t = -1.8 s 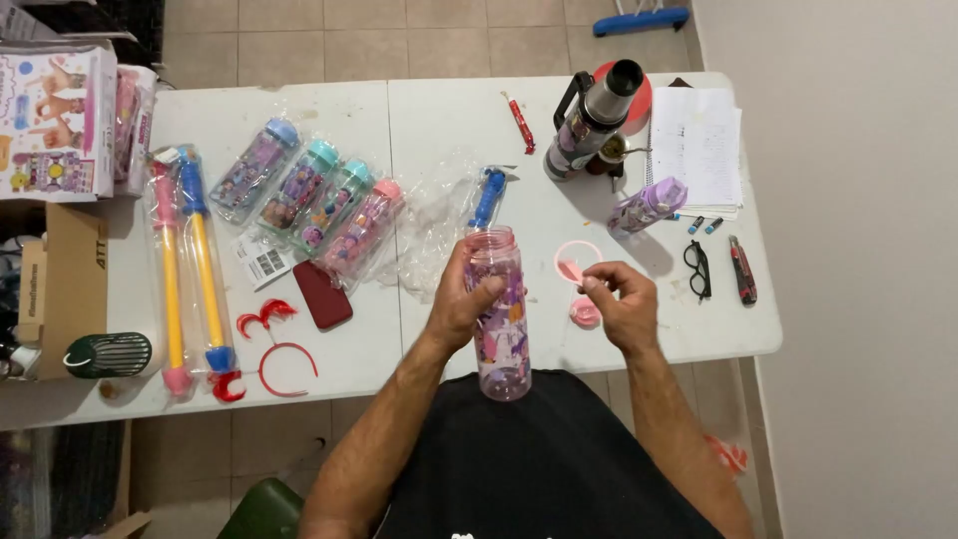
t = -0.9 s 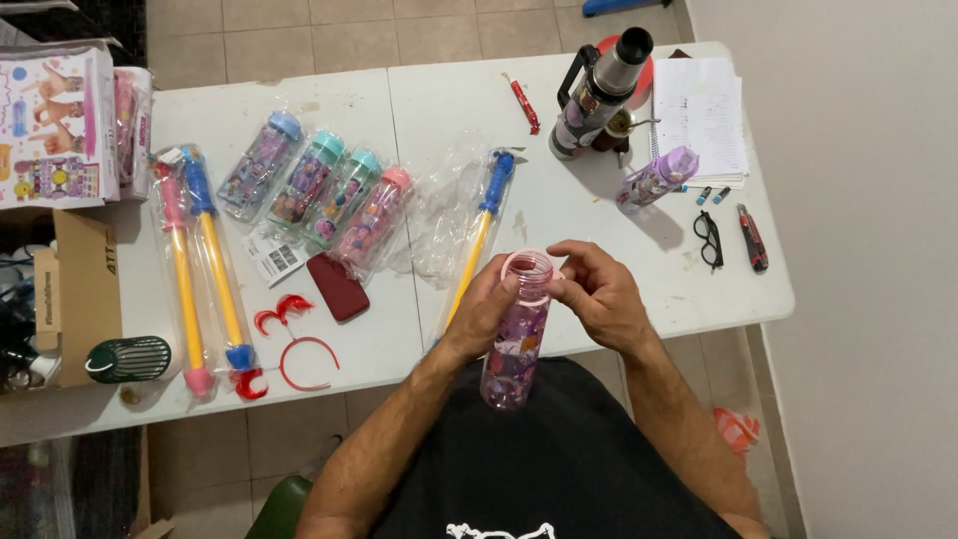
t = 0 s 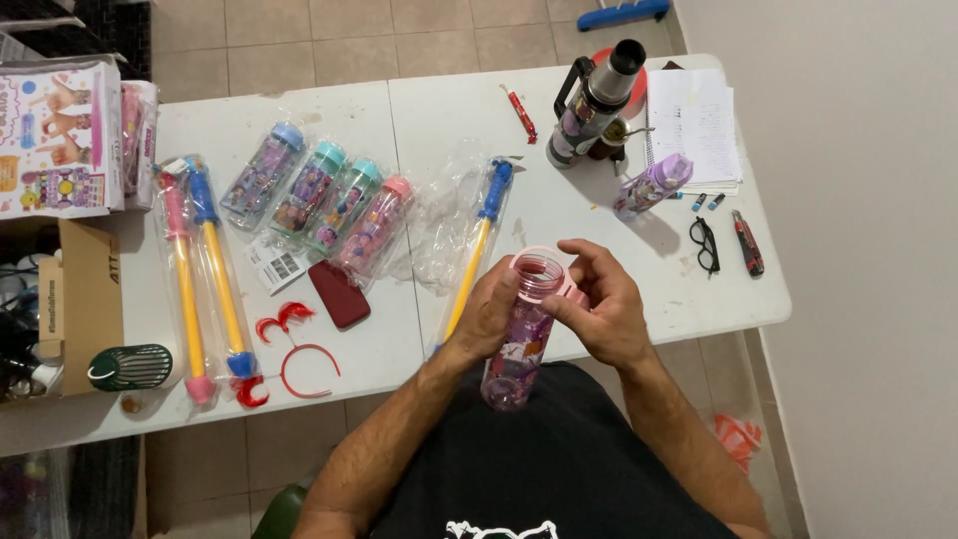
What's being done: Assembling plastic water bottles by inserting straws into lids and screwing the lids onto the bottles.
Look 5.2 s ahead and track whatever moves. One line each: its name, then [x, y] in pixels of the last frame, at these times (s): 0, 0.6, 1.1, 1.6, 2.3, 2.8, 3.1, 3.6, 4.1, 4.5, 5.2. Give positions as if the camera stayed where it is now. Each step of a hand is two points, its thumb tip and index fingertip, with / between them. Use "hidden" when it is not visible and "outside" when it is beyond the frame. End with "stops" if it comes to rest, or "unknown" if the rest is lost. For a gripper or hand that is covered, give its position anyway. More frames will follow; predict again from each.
pink ring with carry strap: [542, 274] [541, 275] [547, 280] [551, 297] [552, 294] [559, 289] [547, 303] [547, 302] [542, 292] [548, 275] [549, 296]
left hand: [515, 269]/[544, 272] [532, 296]/[546, 263] [541, 303]/[544, 272] [529, 301]/[550, 271] [527, 296]/[555, 275] [538, 317]/[558, 294] [541, 302]/[560, 311] [544, 302]/[561, 311] [548, 393]/[549, 321] [518, 284]/[548, 267] [527, 301]/[556, 266]
right hand: [545, 302]/[564, 246] [544, 298]/[565, 249] [554, 307]/[571, 257] [590, 305]/[579, 271] [569, 312]/[571, 293] [590, 296]/[584, 332] [611, 284]/[574, 337] [571, 290]/[557, 298] [553, 284]/[550, 297] [561, 255]/[551, 249] [576, 276]/[560, 267]

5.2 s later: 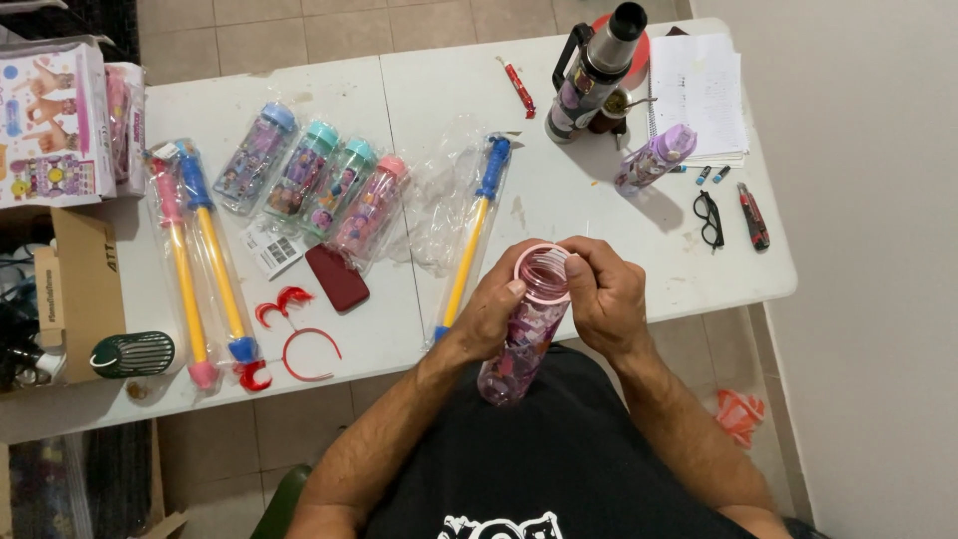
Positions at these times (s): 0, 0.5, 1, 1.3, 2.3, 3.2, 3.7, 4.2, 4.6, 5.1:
clear pink cartoon-print bottle: [524, 329] [525, 336] [519, 344] [512, 343] [513, 336] [513, 338] [507, 333] [529, 354] [525, 330] [644, 335]
pink ring with carry strap: [545, 274] [550, 285] [541, 303] [528, 303] [535, 293] [535, 304] [528, 301] [546, 355] [553, 277] [648, 266]
left hand: [522, 280]/[553, 244] [520, 276]/[554, 259] [510, 285]/[536, 278] [500, 278]/[525, 278] [511, 280]/[543, 286] [514, 285]/[532, 299] [507, 278]/[535, 287] [531, 398]/[541, 322] [549, 308]/[551, 250] [640, 288]/[630, 266]
right hand: [573, 253]/[556, 245] [589, 263]/[557, 253] [575, 272]/[535, 284] [556, 268]/[529, 279] [549, 258]/[558, 293] [539, 269]/[547, 301] [534, 263]/[539, 291] [547, 299]/[545, 309] [548, 338]/[551, 228] [649, 312]/[606, 239]

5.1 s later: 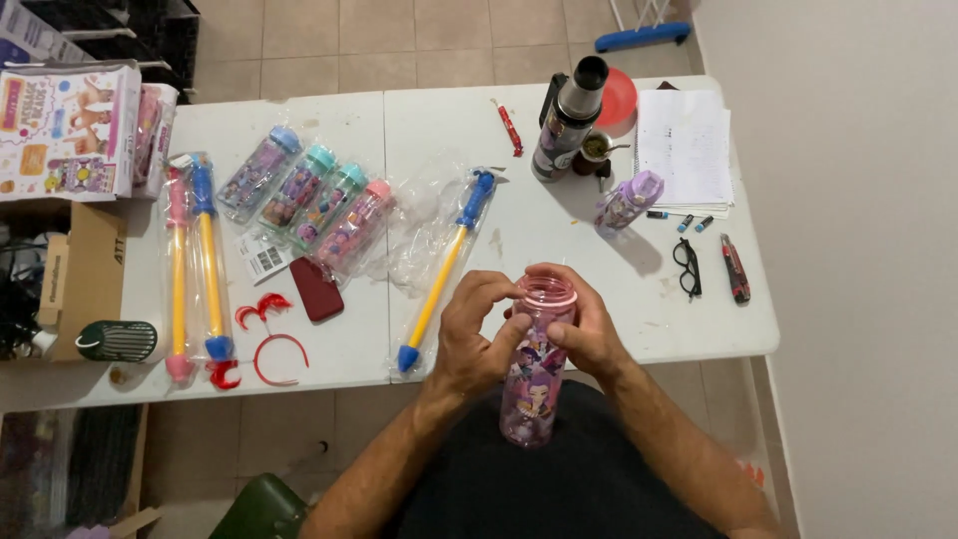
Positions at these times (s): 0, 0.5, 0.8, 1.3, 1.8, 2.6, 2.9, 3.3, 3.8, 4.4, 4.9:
clear pink cartoon-print bottle: [536, 361] [614, 361] [629, 338] [624, 331] [622, 316] [629, 326] [630, 321] [633, 299] [634, 294] [644, 281] [659, 267]
pink ring with carry strap: [546, 295] [610, 299] [631, 300] [631, 289] [626, 285] [627, 280] [630, 286] [647, 293] [650, 290] [656, 288] [670, 289]
left hand: [529, 314]/[525, 292] [607, 319]/[598, 309] [629, 323]/[612, 311] [639, 311]/[617, 265] [617, 299]/[601, 267] [631, 291]/[607, 255] [637, 321]/[607, 255] [648, 326]/[619, 259] [640, 312]/[618, 281] [647, 306]/[638, 308] [647, 298]/[643, 306]
right hand: [540, 338]/[524, 268] [604, 348]/[588, 275] [615, 356]/[619, 272] [659, 284]/[623, 266] [615, 326]/[625, 264] [616, 323]/[619, 256] [676, 284]/[625, 260] [663, 325]/[631, 256] [637, 328]/[638, 244] [615, 308]/[653, 245] [625, 295]/[671, 253]

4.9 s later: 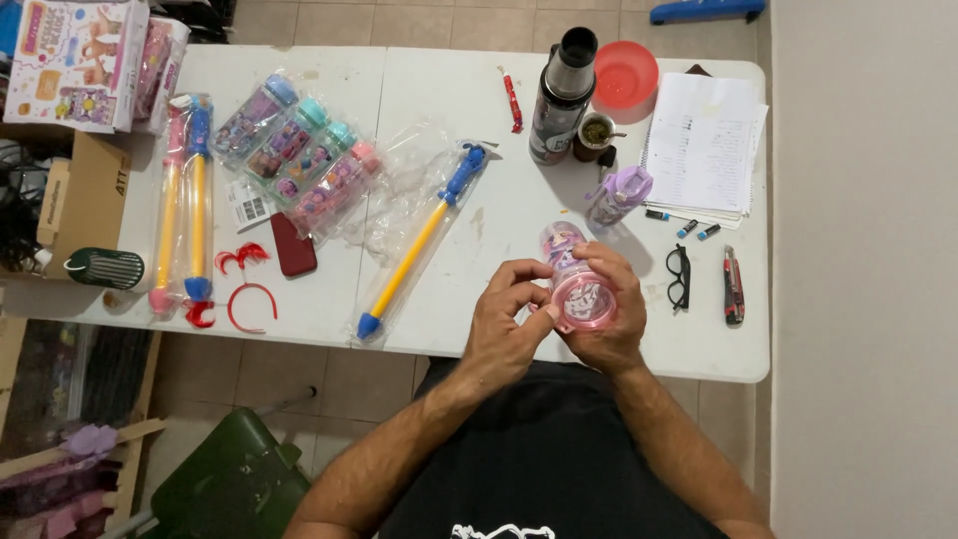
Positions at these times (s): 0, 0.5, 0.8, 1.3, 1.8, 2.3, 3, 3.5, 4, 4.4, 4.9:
clear pink cartoon-print bottle: [575, 275] [572, 283] [572, 287] [569, 287] [576, 286] [577, 291] [582, 294] [578, 301] [581, 319] [569, 330] [533, 433]
pink ring with carry strap: [582, 301] [583, 305] [583, 307] [582, 303] [587, 300] [590, 301] [595, 304] [594, 317] [590, 375] [566, 385] [534, 446]
left hand: [556, 307]/[551, 315] [560, 315]/[553, 283] [556, 312]/[549, 284] [551, 303]/[548, 282] [559, 295]/[564, 268] [560, 293]/[561, 276] [564, 286]/[562, 277] [564, 291]/[561, 288] [578, 337]/[558, 335] [566, 346]/[528, 353] [523, 392]/[558, 348]
right hand: [536, 300]/[588, 261] [533, 309]/[585, 268] [533, 313]/[586, 267] [532, 298]/[581, 257] [535, 297]/[586, 252] [542, 306]/[595, 249] [537, 314]/[597, 251] [530, 329]/[593, 263] [553, 414]/[602, 328] [540, 403]/[563, 343] [503, 477]/[509, 372]

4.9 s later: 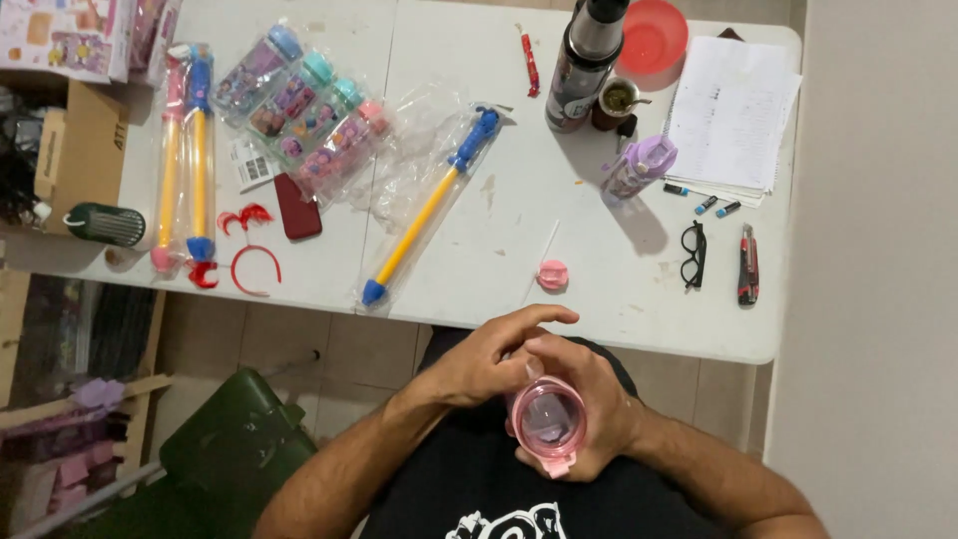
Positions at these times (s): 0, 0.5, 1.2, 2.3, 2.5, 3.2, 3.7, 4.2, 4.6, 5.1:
clear pink cartoon-print bottle: [548, 407] [542, 417] [522, 393] [519, 319] [520, 318] [517, 314] [538, 295] [451, 281] [455, 303] [453, 275]
pink ring with carry strap: [548, 421] [542, 429] [520, 398] [508, 289] [511, 286] [507, 271] [552, 252] [466, 281] [466, 299] [458, 273]
pink bottle lid: [552, 275] [552, 275] [552, 275] [552, 275] [552, 275] hidden hidden [547, 278] [581, 281] [572, 268]
left hand: [539, 365]/[575, 321] [537, 378]/[578, 341] [510, 347]/[555, 333] [478, 243]/[548, 261] [492, 240]/[560, 265] [469, 248]/[541, 258] [561, 325]/[534, 235] [448, 295]/[442, 247] [455, 335]/[451, 276] [464, 295]/[457, 249]
right hand: [516, 450]/[527, 345] [528, 494]/[548, 392] [503, 465]/[523, 358] [483, 329]/[533, 280] [485, 321]/[532, 278] [489, 306]/[530, 279] [552, 276]/[578, 260] [547, 298]/[550, 263] [572, 288]/[589, 269] [587, 254]/[560, 245]

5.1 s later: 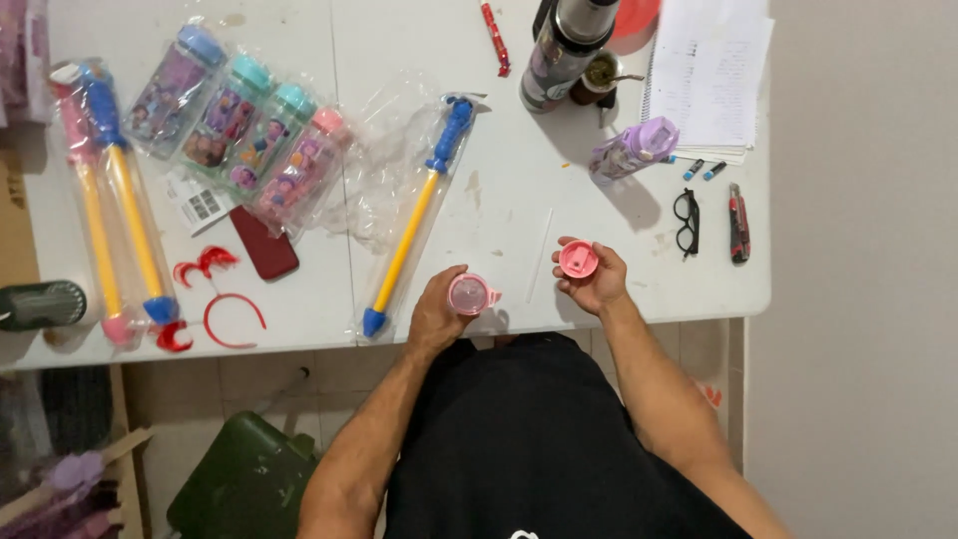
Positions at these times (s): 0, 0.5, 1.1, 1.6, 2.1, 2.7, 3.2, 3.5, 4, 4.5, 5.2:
clear pink cartoon-print bottle: [465, 296] [469, 294] [469, 294] [469, 294] [469, 294] [469, 294] [469, 294] [469, 294] [469, 294] [471, 292] [442, 313]
pink ring with carry strap: [472, 295] [471, 292] [471, 292] [471, 292] [471, 292] [471, 292] [471, 292] [471, 292] [473, 291] [475, 290] [458, 314]
pink bottle lid: [578, 259] [532, 250] [403, 224] [384, 254] [314, 358] [294, 376] [265, 392] [268, 377] [470, 328] [577, 411] [558, 359]
translucent plastic straw: [539, 255] [539, 255] [539, 255] [611, 227] [490, 397] [433, 489] [436, 465] [437, 444] [497, 201] [519, 353] [492, 335]
left hand: [480, 315]/[464, 269] [453, 290]/[448, 225] [429, 244]/[389, 196] [341, 257]/[404, 215] [232, 367]/[362, 302] [215, 359]/[345, 332] [240, 431]/[308, 343] [232, 411]/[298, 331] [403, 317]/[448, 292] [469, 325]/[462, 265] [434, 339]/[441, 290]
right hand: [594, 245]/[562, 238] [557, 225]/[511, 233] [528, 263]/[548, 274] [560, 223]/[551, 218] [408, 390]/[396, 372] [320, 451]/[330, 416] [325, 439]/[332, 406] [338, 417]/[347, 385] [430, 354]/[470, 293] [570, 440]/[566, 409] [550, 386]/[537, 350]

